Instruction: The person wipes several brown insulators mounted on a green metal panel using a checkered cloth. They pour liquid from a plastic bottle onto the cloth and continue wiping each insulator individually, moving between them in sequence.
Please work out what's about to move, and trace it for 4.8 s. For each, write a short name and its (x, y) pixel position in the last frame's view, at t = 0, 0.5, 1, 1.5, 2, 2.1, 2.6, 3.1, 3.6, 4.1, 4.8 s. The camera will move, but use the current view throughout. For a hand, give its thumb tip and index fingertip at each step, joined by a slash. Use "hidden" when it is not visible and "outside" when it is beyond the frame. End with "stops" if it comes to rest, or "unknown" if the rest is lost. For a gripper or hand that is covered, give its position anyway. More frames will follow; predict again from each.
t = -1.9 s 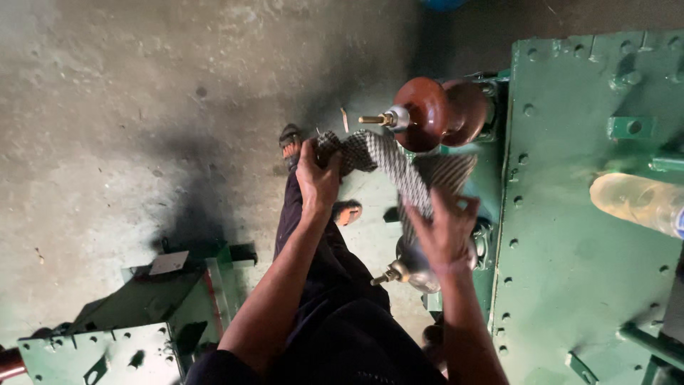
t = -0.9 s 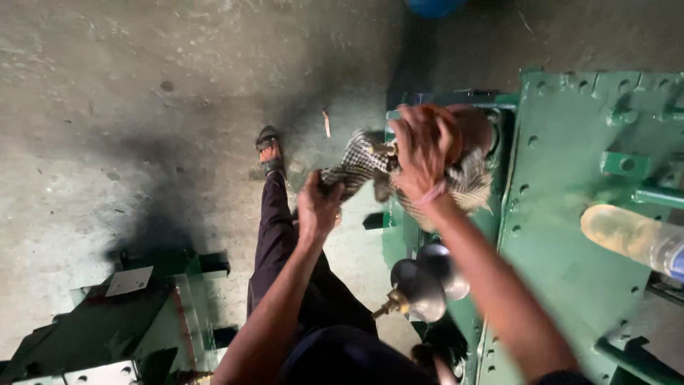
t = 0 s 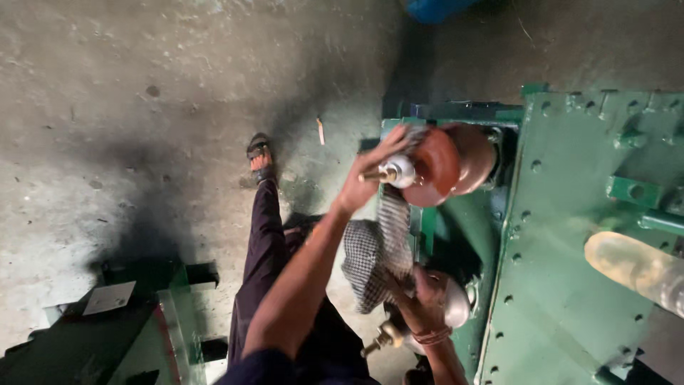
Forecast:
black and white checkered cloth: (378, 248) (387, 247) (397, 270) (383, 250) (367, 222) (347, 250) (354, 246) (374, 234) (384, 194) (406, 195) (387, 195)
left hand: (399, 173)/(407, 142) (389, 186)/(400, 155) (419, 182)/(430, 146) (406, 153)/(412, 110) (403, 184)/(390, 134) (379, 173)/(388, 115) (381, 178)/(397, 144) (408, 212)/(428, 131) (393, 141)/(399, 170) (426, 114)/(417, 112) (426, 132)/(405, 120)
right hand: (389, 279)/(405, 274) (386, 288)/(405, 277) (384, 290)/(396, 288) (373, 280)/(392, 273) (355, 269)/(363, 268) (349, 270)/(360, 248) (353, 252)/(367, 234) (357, 254)/(364, 249) (366, 248)/(384, 239) (393, 253)/(405, 252) (388, 245)/(396, 246)

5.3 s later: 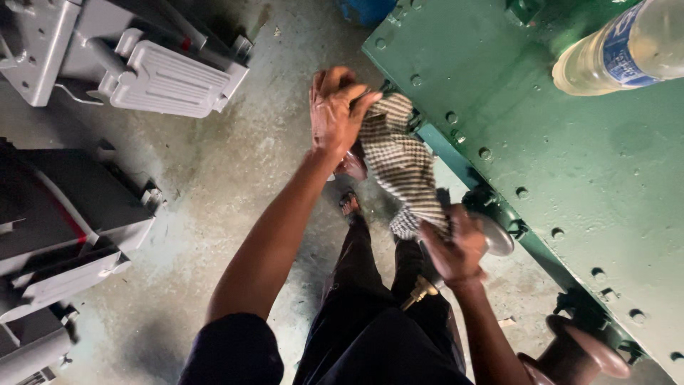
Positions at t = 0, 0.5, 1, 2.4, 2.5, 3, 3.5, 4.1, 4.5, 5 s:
black and white checkered cloth: (400, 160) (400, 174) (385, 145) (384, 162) (395, 164) (398, 146) (413, 136) (409, 161) (422, 154) (408, 144)
left hand: (376, 99)/(364, 90) (368, 141)/(360, 130) (360, 161)/(349, 141) (381, 163)/(387, 173) (386, 166)/(384, 154) (375, 135)/(370, 129) (391, 108)/(370, 84) (382, 127)/(363, 109) (390, 126)/(373, 91) (412, 137)/(373, 91)
right hand: (424, 220)/(439, 214) (442, 232)/(465, 230) (448, 247)/(459, 251) (455, 276)/(469, 294) (458, 272)/(474, 292) (461, 263)/(475, 277) (482, 243)/(506, 242) (527, 203)/(583, 188) (532, 205)/(592, 190) (530, 202)/(584, 186)

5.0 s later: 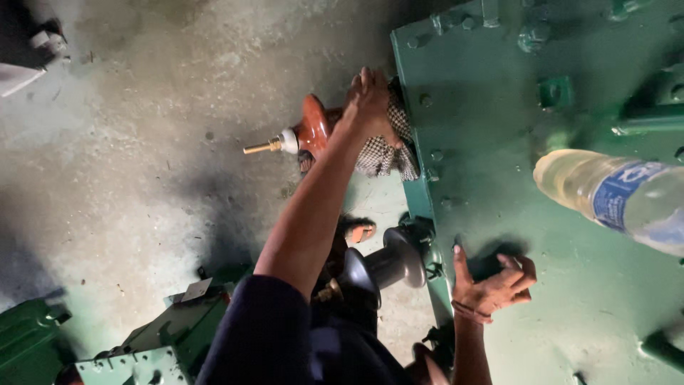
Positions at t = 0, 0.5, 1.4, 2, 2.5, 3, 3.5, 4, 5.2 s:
black and white checkered cloth: (385, 148) (385, 142) (392, 168) (352, 148) (372, 161) (389, 160) (364, 152) (350, 180) (342, 178)
left hand: (392, 143)/(379, 77) (370, 122)/(363, 70) (371, 128)/(368, 94) (333, 157)/(333, 127) (358, 155)/(367, 117) (375, 141)/(386, 103) (379, 165)/(376, 112) (362, 168)/(360, 147) (328, 165)/(335, 164)
right hand: (457, 250)/(503, 257) (455, 247)/(499, 255) (457, 251)/(500, 260) (455, 256)/(498, 262) (456, 272)/(500, 285) (378, 190)/(427, 212) (352, 188)/(357, 198) (343, 209)/(342, 207) (333, 191)/(337, 196)

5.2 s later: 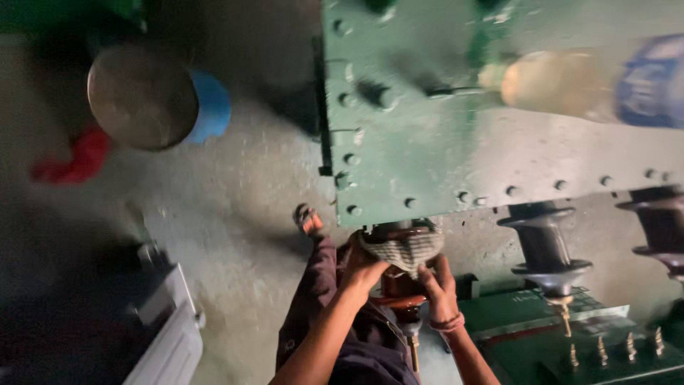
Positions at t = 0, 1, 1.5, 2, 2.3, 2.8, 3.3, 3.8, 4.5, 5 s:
black and white checkered cloth: (404, 248) (308, 316) (355, 241) (349, 227) (350, 239) (382, 253) (365, 251) (347, 244) (409, 318) (355, 246)
left hand: (389, 259)/(385, 247) (339, 251)/(381, 226) (386, 225)/(399, 212) (381, 205)/(411, 200) (387, 229)/(406, 218) (387, 233)/(420, 217) (404, 238)/(431, 229) (334, 237)/(346, 230) (393, 331)/(420, 301) (383, 183)/(402, 176)
right hand: (422, 268)/(423, 258) (273, 329)/(269, 344) (412, 311)/(420, 313) (411, 252)/(406, 259) (407, 254)/(404, 262) (410, 256)/(408, 263) (397, 258)/(411, 264) (403, 257)/(422, 266) (375, 322)/(396, 326) (341, 255)/(386, 252)

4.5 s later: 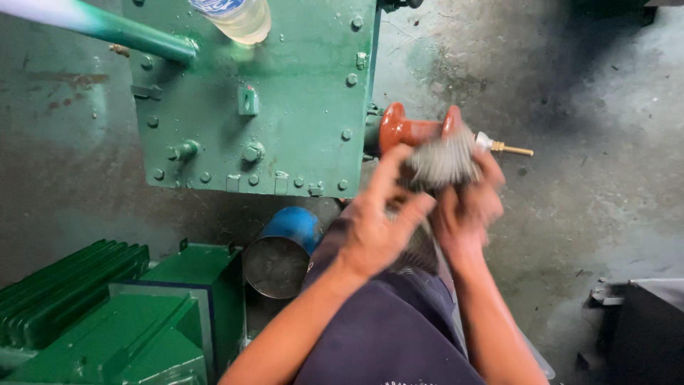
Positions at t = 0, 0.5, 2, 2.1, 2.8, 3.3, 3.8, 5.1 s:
black and white checkered cloth: (440, 166) (407, 159) (408, 122) (399, 125) (428, 142) (426, 146) (408, 158) (406, 162)
left hand: (420, 203)/(407, 167) (324, 149)/(320, 133) (409, 172)/(408, 140) (423, 160)/(408, 126) (416, 174)/(434, 130) (422, 181)/(430, 150) (406, 146)/(417, 121) (396, 150)/(420, 118)
right hand: (453, 184)/(458, 170) (409, 177)/(426, 126) (380, 167)/(393, 138) (375, 173)/(387, 143) (518, 108)/(527, 115) (517, 110)/(525, 120) (506, 102)/(512, 120) (501, 99)/(494, 127)

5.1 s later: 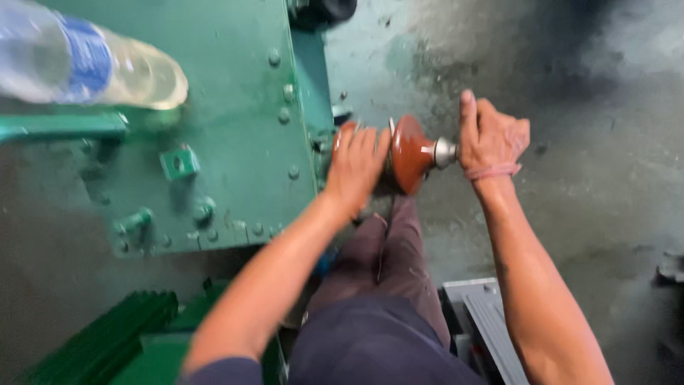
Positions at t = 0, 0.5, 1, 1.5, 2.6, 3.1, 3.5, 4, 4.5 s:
black and white checkered cloth: (383, 176) (370, 176) (367, 192) (392, 281) (374, 123) (364, 149) (383, 141) (355, 210) (367, 214)
left hand: (371, 165)/(386, 129) (350, 181)/(372, 143) (339, 191)/(344, 158) (370, 281)/(404, 246) (318, 198)/(316, 172) (316, 208)/(319, 182) (322, 190)/(320, 165) (323, 167)/(319, 139) (328, 165)/(326, 147)
right hand: (464, 93)/(468, 121) (460, 93)/(472, 122) (458, 105)/(470, 107) (365, 280)/(358, 255) (363, 170)/(360, 158) (355, 156)/(356, 151) (365, 212)/(365, 204) (358, 131)/(371, 129) (376, 186)/(391, 176)

